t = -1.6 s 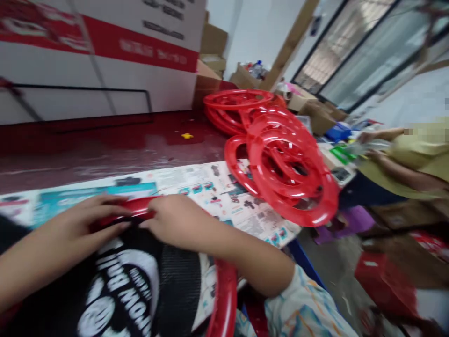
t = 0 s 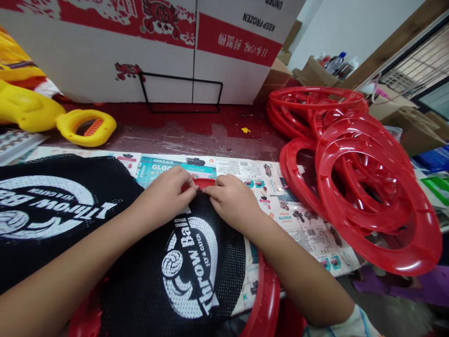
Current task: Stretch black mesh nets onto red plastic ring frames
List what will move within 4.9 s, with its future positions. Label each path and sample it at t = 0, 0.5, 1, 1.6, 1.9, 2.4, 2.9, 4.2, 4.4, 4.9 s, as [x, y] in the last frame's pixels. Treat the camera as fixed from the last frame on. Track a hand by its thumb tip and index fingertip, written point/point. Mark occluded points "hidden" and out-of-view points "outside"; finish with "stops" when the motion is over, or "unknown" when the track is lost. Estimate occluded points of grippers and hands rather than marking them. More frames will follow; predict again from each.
left hand: [197, 184]/[190, 192] [201, 200]/[211, 189] [200, 200]/[213, 188] [194, 195]/[204, 188] [182, 192]/[186, 180] [201, 193]/[205, 187] [200, 197]/[209, 189] [177, 192]/[173, 184] [186, 195]/[193, 186] [195, 197]/[199, 191]
right hand: [209, 191]/[205, 194] [223, 193]/[217, 187] [223, 191]/[216, 185] [223, 194]/[222, 197] [215, 207]/[220, 214] [216, 207]/[215, 208] [219, 189]/[210, 182] [205, 210]/[211, 210] [207, 205]/[213, 206] [218, 191]/[206, 194]

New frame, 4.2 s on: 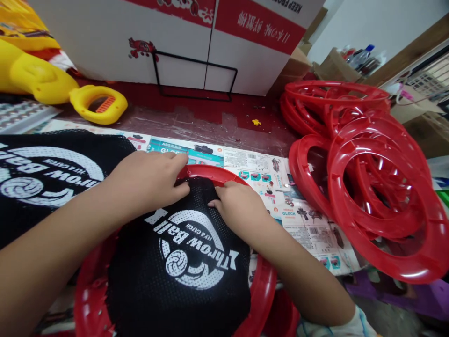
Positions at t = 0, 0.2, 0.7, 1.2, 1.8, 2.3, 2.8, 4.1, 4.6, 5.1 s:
red plastic ring frame with pegs: [177, 264] [177, 265] [179, 261] [180, 259] [181, 259] [173, 264] [172, 263] [185, 259] stops
black Throw Ball mesh net: [180, 253] [179, 252] [181, 250] [183, 248] [184, 249] [178, 253] [179, 253] [190, 251] stops
left hand: [186, 178]/[182, 170] [194, 182]/[201, 173] [203, 185]/[206, 179] [201, 183]/[214, 175] [200, 184]/[212, 176] [189, 188]/[215, 173] [191, 189]/[215, 176] [196, 185]/[203, 169] [208, 196]/[219, 171] [208, 197]/[218, 178]
right hand: [211, 198]/[217, 200] [214, 193]/[220, 196] [226, 181]/[214, 183] [224, 177]/[215, 179] [226, 180]/[216, 180] [227, 179]/[220, 173] [226, 175]/[220, 166] [224, 194]/[223, 199] [229, 181]/[227, 185] [228, 177]/[226, 182]

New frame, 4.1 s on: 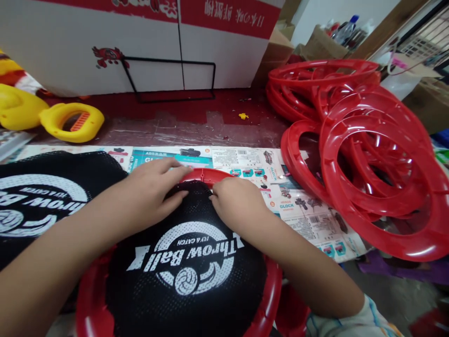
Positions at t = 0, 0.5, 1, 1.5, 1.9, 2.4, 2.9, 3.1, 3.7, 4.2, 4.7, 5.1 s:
red plastic ring frame with pegs: [181, 267] [181, 267] [181, 268] [180, 270] [175, 269] [176, 270] [178, 272] [179, 273] [180, 269] [181, 269] [176, 269] [166, 272]
black Throw Ball mesh net: [185, 258] [186, 257] [187, 256] [186, 259] [182, 259] [183, 257] [186, 261] [186, 262] [188, 257] [189, 256] [184, 259] [175, 263]
left hand: [184, 189]/[191, 172] [199, 199]/[208, 171] [199, 200]/[208, 179] [195, 192]/[203, 179] [175, 183]/[182, 172] [193, 197]/[203, 169] [198, 201]/[204, 173] [199, 202]/[205, 175] [200, 200]/[206, 181] [199, 199]/[206, 180] [192, 199]/[198, 183] [192, 193]/[197, 176]
right hand: [216, 195]/[216, 200] [218, 180]/[217, 185] [218, 177]/[217, 181] [223, 178]/[220, 182] [216, 196]/[219, 204] [211, 186]/[216, 188] [216, 186]/[214, 190] [218, 180]/[216, 185] [218, 174]/[217, 179] [221, 175]/[219, 180] [224, 184]/[225, 188] [213, 196]/[218, 205]

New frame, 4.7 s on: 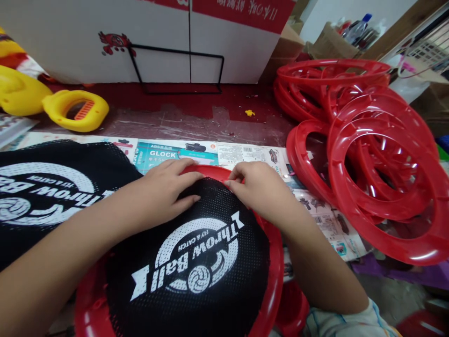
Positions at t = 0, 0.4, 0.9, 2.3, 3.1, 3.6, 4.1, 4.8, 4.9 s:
red plastic ring frame with pegs: [181, 264] [171, 267] [172, 271] [180, 264] [178, 263] [176, 264] [173, 265] [181, 265] [181, 264]
black Throw Ball mesh net: [189, 255] [180, 258] [181, 261] [184, 254] [183, 253] [182, 256] [179, 257] [189, 257] [190, 258]
left hand: [198, 195]/[203, 180] [198, 189]/[203, 172] [205, 183]/[206, 182] [203, 170]/[199, 174] [201, 172]/[204, 169] [202, 175]/[203, 170] [187, 177]/[191, 175] [210, 179]/[210, 181] [209, 176]/[206, 180]
right hand: [231, 181]/[231, 186] [219, 193]/[223, 202] [219, 184]/[220, 193] [219, 174]/[218, 180] [223, 172]/[229, 182] [224, 172]/[229, 181] [228, 194]/[238, 199] [222, 184]/[222, 189] [221, 181]/[222, 187]

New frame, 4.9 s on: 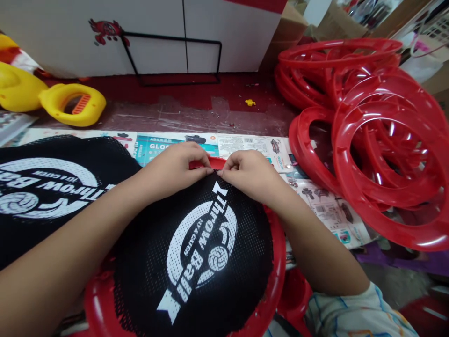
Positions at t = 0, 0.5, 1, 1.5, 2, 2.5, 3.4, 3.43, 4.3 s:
red plastic ring frame with pegs: [187, 253] [190, 249] [191, 249] [189, 249] [190, 250] [189, 249] [192, 246] [192, 246] [194, 242]
black Throw Ball mesh net: [194, 247] [197, 242] [196, 242] [194, 242] [195, 244] [194, 242] [197, 241] [197, 241] [197, 237]
left hand: [210, 167]/[208, 171] [208, 161]/[203, 167] [208, 163]/[205, 168] [208, 168]/[209, 168] [223, 172]/[220, 175] [221, 163]/[215, 167] [222, 163]/[220, 164] [222, 163]/[220, 164] [221, 162]/[215, 167]
right hand: [223, 172]/[224, 178] [226, 167]/[225, 172] [232, 161]/[230, 166] [232, 174]/[232, 176] [234, 179]/[232, 180] [229, 169]/[229, 177] [240, 182]/[243, 186] [240, 182]/[243, 186] [240, 167]/[238, 174]

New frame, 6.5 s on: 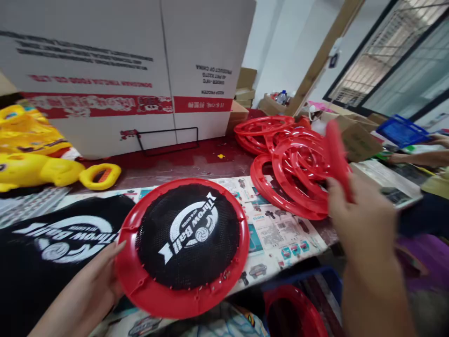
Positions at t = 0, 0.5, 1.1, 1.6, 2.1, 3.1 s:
red plastic ring frame with pegs: [184, 243] [190, 217] [173, 192] [161, 191] [140, 191] [123, 184]
black Throw Ball mesh net: [189, 234] [193, 209] [172, 186] [167, 182] [139, 186] [133, 177]
red ribbed plastic cover ring: [338, 161] [242, 140] [178, 194] [163, 190] [159, 179] [129, 179]
left hand: [133, 240]/[138, 239] [124, 195]/[152, 189] [124, 190]/[131, 183] [138, 213]/[134, 174] [142, 214]/[133, 183] [131, 214]/[116, 176]
right hand: [328, 183]/[330, 176] [322, 155]/[300, 160] [226, 161]/[225, 165] [160, 216]/[159, 206] [179, 213]/[166, 188] [179, 216]/[160, 198]

